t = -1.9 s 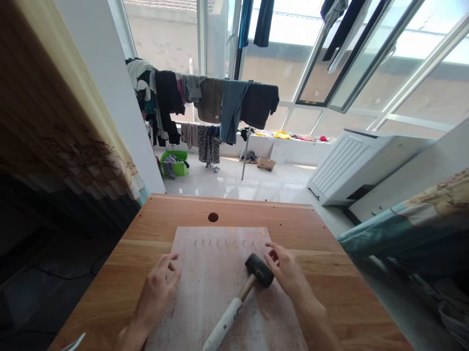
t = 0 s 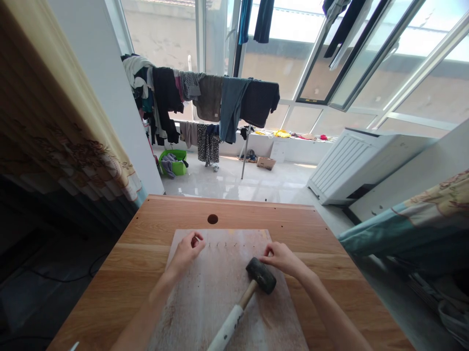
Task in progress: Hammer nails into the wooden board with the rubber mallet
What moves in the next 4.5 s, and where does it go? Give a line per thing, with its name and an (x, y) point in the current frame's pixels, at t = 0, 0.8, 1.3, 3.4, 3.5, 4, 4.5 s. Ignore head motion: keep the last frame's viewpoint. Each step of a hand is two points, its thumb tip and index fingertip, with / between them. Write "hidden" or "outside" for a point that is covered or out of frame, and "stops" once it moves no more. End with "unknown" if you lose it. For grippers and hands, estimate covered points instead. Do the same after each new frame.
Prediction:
bunch of metal nails: hidden (203, 243) (216, 246) (194, 288) (187, 292) (188, 307) (190, 305)
left hand: (206, 243)/(201, 242) (206, 238)/(205, 241) (222, 246)/(221, 246) (203, 267)/(203, 263) (202, 270)/(204, 266) (197, 274)/(203, 273) (202, 270)/(204, 268)
right hand: (261, 259)/(267, 259) (276, 242)/(280, 249) (240, 242)/(245, 248) (221, 260)/(214, 255) (228, 262)/(221, 261) (225, 271)/(224, 274) (235, 285)/(234, 291)

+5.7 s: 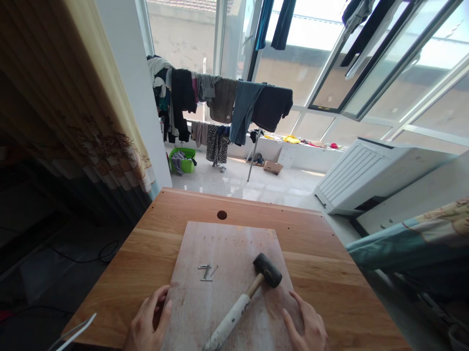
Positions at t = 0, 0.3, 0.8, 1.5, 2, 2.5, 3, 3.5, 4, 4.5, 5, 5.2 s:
rubber mallet: (251, 290) (251, 290) (251, 290) (251, 290) (251, 290) (261, 295) (288, 300) (292, 293) (296, 295) (298, 286) (292, 277) (296, 278)
wooden board: (230, 285) (215, 274) (182, 259) (223, 280) (233, 287) stops
metal nail: hidden hidden hidden hidden hidden hidden hidden (235, 272) (259, 244) stops
left hand: (169, 303)/(170, 291) (164, 282)/(160, 270) (121, 274)/(115, 268) (159, 303)/(157, 302) (164, 310)/(165, 302) (200, 288)/(210, 284) (201, 282)/(209, 282) (237, 273)/(241, 273) (263, 244)/(266, 243) (262, 248)/(266, 247) (261, 250)/(265, 240) (262, 250)/(265, 240)
right hand: (286, 308)/(288, 293) (264, 302)/(265, 284) (227, 291)/(225, 274) (276, 300)/(276, 285) (285, 316)/(289, 303) (238, 302)/(239, 307) (278, 306)/(283, 304) (281, 297)/(283, 285) (281, 294)/(283, 288) (283, 288)/(279, 292) (278, 273)/(271, 273) (281, 275)/(274, 275)

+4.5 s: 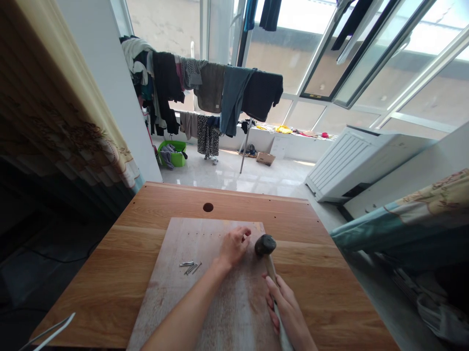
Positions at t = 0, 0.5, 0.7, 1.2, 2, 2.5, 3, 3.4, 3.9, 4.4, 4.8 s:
rubber mallet: (272, 275) (265, 267) (268, 268) (268, 268) (265, 269) (269, 269) (268, 268) (266, 268) (252, 265) (258, 274) (261, 279)
left hand: (248, 238)/(252, 237) (247, 240)/(251, 230) (248, 240)/(251, 230) (247, 239)/(251, 230) (195, 262)/(200, 265) (235, 237)/(240, 230) (237, 234)/(242, 234) (237, 236)/(242, 233) (235, 238)/(240, 228) (216, 249)/(222, 244) (189, 266)/(195, 267)
right hand: (265, 276)/(263, 279) (259, 262)/(256, 262) (262, 264)/(258, 263) (261, 262)/(257, 261) (260, 272)/(253, 269) (259, 272)/(254, 267) (260, 272)/(255, 267) (260, 270)/(254, 266) (245, 260)/(243, 261) unknown

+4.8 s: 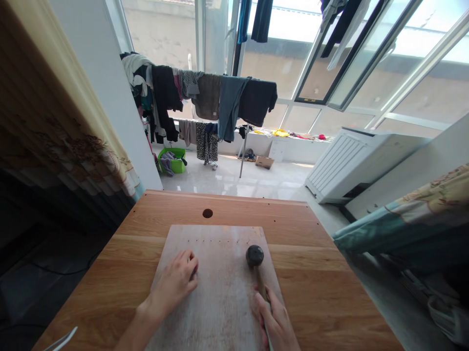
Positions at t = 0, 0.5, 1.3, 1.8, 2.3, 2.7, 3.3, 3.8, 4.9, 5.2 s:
rubber mallet: (260, 285) (261, 286) (254, 274) (249, 275) (255, 289) (254, 289) (253, 289) (254, 289) (235, 268) (247, 287)
metal nail: hidden hidden hidden hidden hidden hidden (208, 248) (219, 238) stops
left hand: (191, 274)/(196, 275) (223, 245)/(227, 238) (228, 241)/(232, 235) (230, 242)/(230, 232) (182, 277)/(189, 278) (179, 272)/(193, 273) (207, 254)/(214, 253) (220, 238)/(222, 239) (218, 242)/(222, 232) (221, 242)/(222, 232)
right hand: (258, 296)/(255, 288) (258, 295)/(257, 286) (250, 274)/(244, 271) (244, 275)/(240, 274) (251, 298)/(250, 290) (254, 297)/(253, 289) (250, 295)/(249, 290) (250, 295)/(249, 289) (228, 264)/(226, 265) (237, 296)/(237, 294)

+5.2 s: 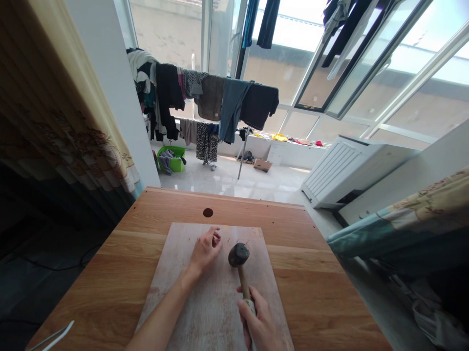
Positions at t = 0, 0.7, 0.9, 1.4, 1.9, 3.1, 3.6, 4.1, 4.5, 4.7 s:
rubber mallet: (245, 286) (246, 292) (246, 292) (246, 292) (246, 292) (236, 276) (228, 265) (226, 267) (237, 273) (240, 284)
metal nail: hidden hidden hidden (197, 254) (206, 240) (209, 238) stops
left hand: (221, 241)/(221, 231) (190, 266)/(194, 268) (192, 272)/(196, 275) (193, 256)/(197, 262) (209, 243)/(210, 240) (210, 239)/(214, 232) (210, 240)/(214, 234) (210, 240)/(213, 237) (208, 241)/(208, 237) (195, 264)/(197, 262)
right hand: (236, 294)/(235, 292) (241, 311)/(246, 301) (244, 311)/(246, 300) (245, 312)/(245, 299) (244, 313)/(249, 299) (235, 289)/(234, 278) (222, 267)/(221, 263) (222, 270)/(225, 261) (234, 284)/(235, 274) (241, 302)/(240, 291)

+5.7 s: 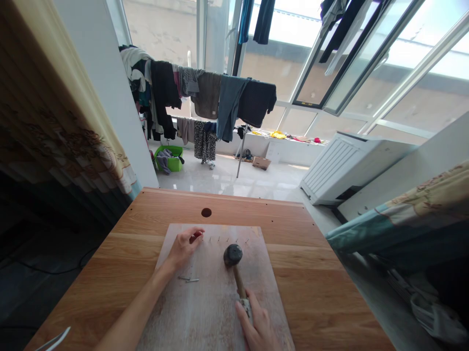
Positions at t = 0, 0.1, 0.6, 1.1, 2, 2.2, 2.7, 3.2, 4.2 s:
rubber mallet: (240, 285) (239, 285) (239, 285) (216, 266) (228, 283) (229, 284) (228, 283) (228, 283) (212, 268)
metal nail: hidden hidden hidden hidden hidden (195, 257) (193, 237) stops
left hand: (202, 236)/(204, 234) (201, 236)/(204, 235) (202, 239)/(205, 239) (199, 241)/(203, 225) (179, 277)/(186, 281) (186, 261)/(197, 258) (195, 238)/(198, 237) (195, 239)/(199, 238) (194, 240)/(198, 231)
right hand: (241, 314)/(237, 304) (241, 311)/(237, 302) (239, 313)/(233, 301) (212, 269)/(215, 258) (227, 308)/(224, 297) (229, 304)/(227, 292) (229, 302)/(230, 287) (227, 304)/(226, 293) (206, 272)/(207, 265)

